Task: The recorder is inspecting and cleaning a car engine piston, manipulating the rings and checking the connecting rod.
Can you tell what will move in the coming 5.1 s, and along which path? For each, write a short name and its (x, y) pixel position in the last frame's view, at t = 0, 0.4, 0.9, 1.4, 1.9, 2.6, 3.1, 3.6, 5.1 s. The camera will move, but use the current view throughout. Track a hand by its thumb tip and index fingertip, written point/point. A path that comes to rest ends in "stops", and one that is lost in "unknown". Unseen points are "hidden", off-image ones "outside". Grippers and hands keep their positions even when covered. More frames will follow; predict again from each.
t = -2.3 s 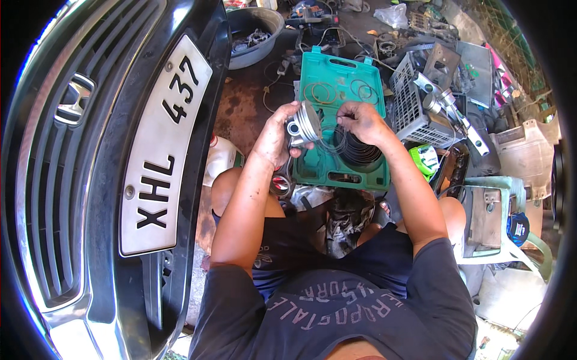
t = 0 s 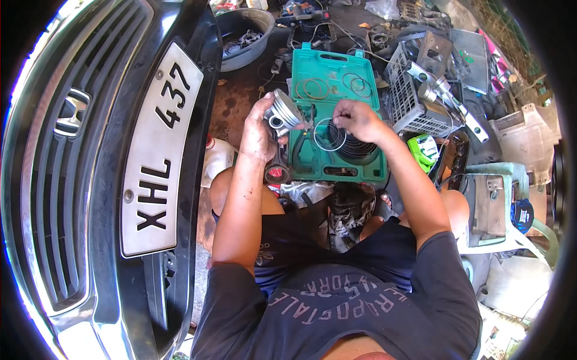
silver piston with connecting rod: (283, 113) (287, 119) (288, 117) (305, 124) (312, 128) (317, 134) (318, 138) (310, 129) (312, 129)
thin metal piston ring: (329, 134) (323, 123) (320, 119) (319, 119) (323, 123) (326, 129) (327, 135) (319, 124) (323, 126)
left hand: (265, 94)/(288, 99) (265, 97)/(296, 104) (266, 95)/(299, 102) (291, 95)/(311, 111) (307, 112)/(320, 109) (312, 123)/(327, 116) (322, 132)/(329, 124) (305, 112)/(315, 104) (311, 115)/(314, 107)
right hand: (335, 119)/(336, 117) (332, 106)/(328, 99) (332, 111)/(328, 106) (331, 103)/(327, 98) (325, 108)/(320, 102) (327, 108)/(320, 105) (329, 112)/(320, 108) (330, 127)/(317, 106) (326, 150)/(313, 107)

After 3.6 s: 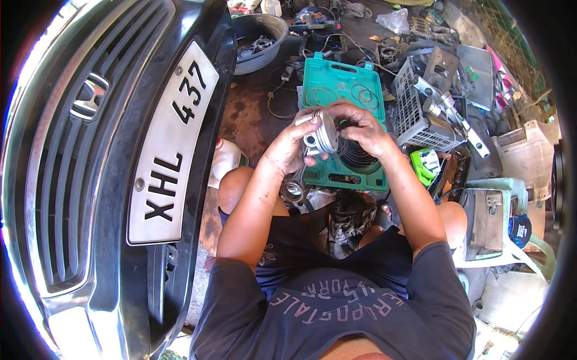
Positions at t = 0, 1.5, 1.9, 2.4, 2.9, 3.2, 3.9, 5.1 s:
silver piston with connecting rod: (319, 135) (321, 135) (304, 118) (295, 119) (291, 119) (311, 129) (320, 140) (318, 134)
thin metal piston ring: hidden hidden hidden hidden (334, 143) (329, 135) (334, 137) (327, 131)
left hand: (316, 118)/(325, 112) (321, 122)/(324, 115) (306, 125)/(308, 101) (300, 123)/(304, 107) (289, 105)/(297, 105) (308, 110)/(312, 110) (318, 132)/(323, 119) (306, 121)/(328, 121)
right hand: (338, 134)/(327, 114) (332, 156)/(323, 115) (345, 121)/(344, 103) (336, 140)/(339, 135) (341, 129)/(339, 127) (335, 118)/(333, 113) (334, 122)/(328, 117) (337, 131)/(328, 114)

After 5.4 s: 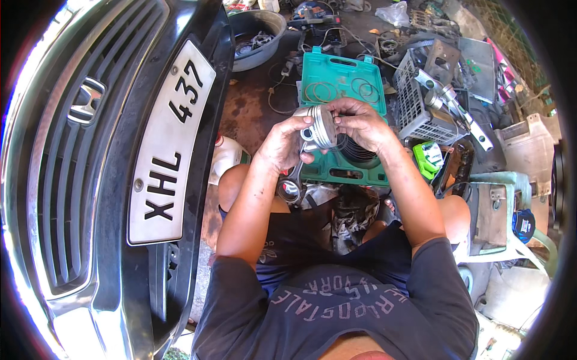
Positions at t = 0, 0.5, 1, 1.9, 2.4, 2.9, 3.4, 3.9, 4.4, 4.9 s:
silver piston with connecting rod: (317, 130) (319, 131) (321, 142) (329, 147) (330, 152) (331, 155) (331, 156) (317, 155) (315, 142) (316, 132)
thin metal piston ring: (326, 126) (329, 128) (330, 140) (342, 145) (342, 151) (343, 154) (343, 158) (329, 160) hidden hidden
left hand: (309, 117)/(328, 113) (318, 124)/(328, 113) (313, 140)/(327, 119) (333, 170)/(330, 125) (332, 173)/(333, 130) (330, 176)/(335, 134) (329, 178)/(335, 138) (312, 176)/(331, 135) (277, 121)/(327, 123) (283, 111)/(327, 110)
right hand: (337, 121)/(327, 108) (334, 114)/(330, 110) (340, 116)/(335, 119) (353, 154)/(336, 116) (345, 155)/(333, 121) (346, 148)/(330, 117) (346, 153)/(322, 114) (346, 140)/(328, 117) (329, 167)/(324, 112) (327, 154)/(330, 108)

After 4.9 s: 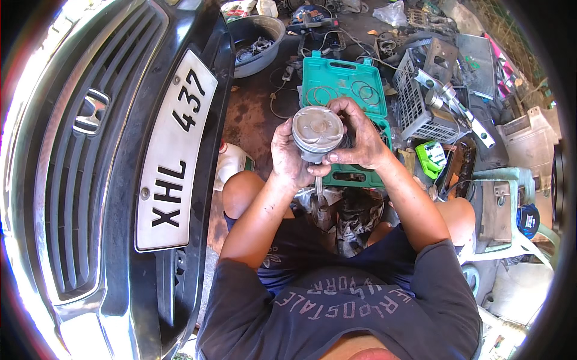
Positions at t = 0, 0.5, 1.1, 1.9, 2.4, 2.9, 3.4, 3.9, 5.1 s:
silver piston with connecting rod: (316, 137) (313, 133) (309, 131) (299, 139) (293, 151) (290, 160) (288, 178) (296, 178) (303, 167)
left hand: (284, 118)/(327, 115) (288, 115)/(325, 111) (281, 114)/(320, 110) (261, 125)/(306, 115) (257, 129)/(308, 122) (260, 135)/(312, 132) (254, 149)/(324, 148) (258, 151)/(326, 147) (271, 137)/(322, 135)
right hand: (329, 159)/(330, 112) (324, 153)/(330, 118) (318, 151)/(331, 120) (309, 166)/(327, 119) (308, 176)/(319, 124) (310, 182)/(318, 143) (305, 195)/(303, 152) (307, 196)/(304, 156) (323, 187)/(329, 145)

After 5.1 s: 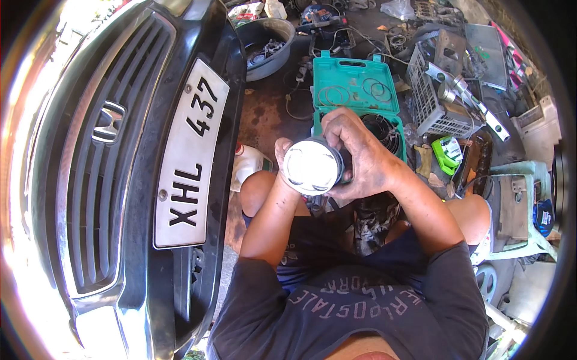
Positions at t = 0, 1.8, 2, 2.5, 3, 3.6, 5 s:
silver piston with connecting rod: (313, 166) (319, 144) (324, 139) (331, 142) (300, 120) (295, 113) (311, 125)
left hand: (282, 139)/(332, 134) (326, 171)/(319, 120) (341, 166)/(325, 118) (345, 165)/(331, 122) (324, 140)/(298, 99) (317, 121)/(289, 100) (316, 124)/(306, 102)
right hand: (333, 186)/(335, 144) (346, 170)/(336, 117) (340, 168)/(334, 113) (340, 159)/(337, 118) (356, 116)/(354, 105) (359, 146)/(356, 144) (340, 130)/(342, 123)

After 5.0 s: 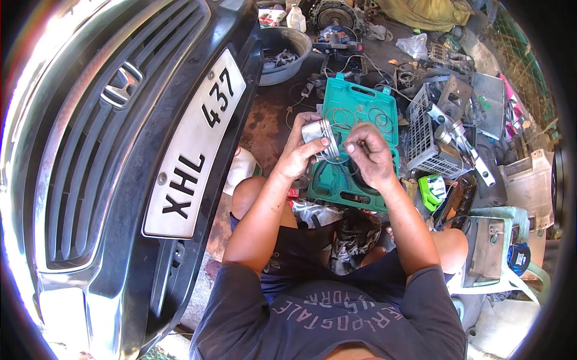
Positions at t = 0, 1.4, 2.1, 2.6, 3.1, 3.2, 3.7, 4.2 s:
silver piston with connecting rod: (320, 141) (325, 152) (338, 167) (332, 149) (332, 148) (332, 147) (329, 143) (328, 143)
thin metal piston ring: (337, 147) (336, 153) (350, 167) (340, 144) (340, 142) (340, 141) (337, 137) (336, 137)
left hand: (326, 141)/(319, 119) (328, 157)/(330, 129) (347, 194)/(348, 147) (345, 171)/(333, 130) (341, 163)/(328, 127) (342, 163)/(329, 126) (341, 158)/(325, 121) (342, 160)/(325, 122)
right hand: (346, 151)/(350, 145) (345, 142)/(334, 141) (356, 142)/(347, 139) (350, 157)/(353, 155) (354, 153)/(356, 151) (354, 153)/(357, 150) (349, 156)/(351, 151) (349, 154)/(350, 148)

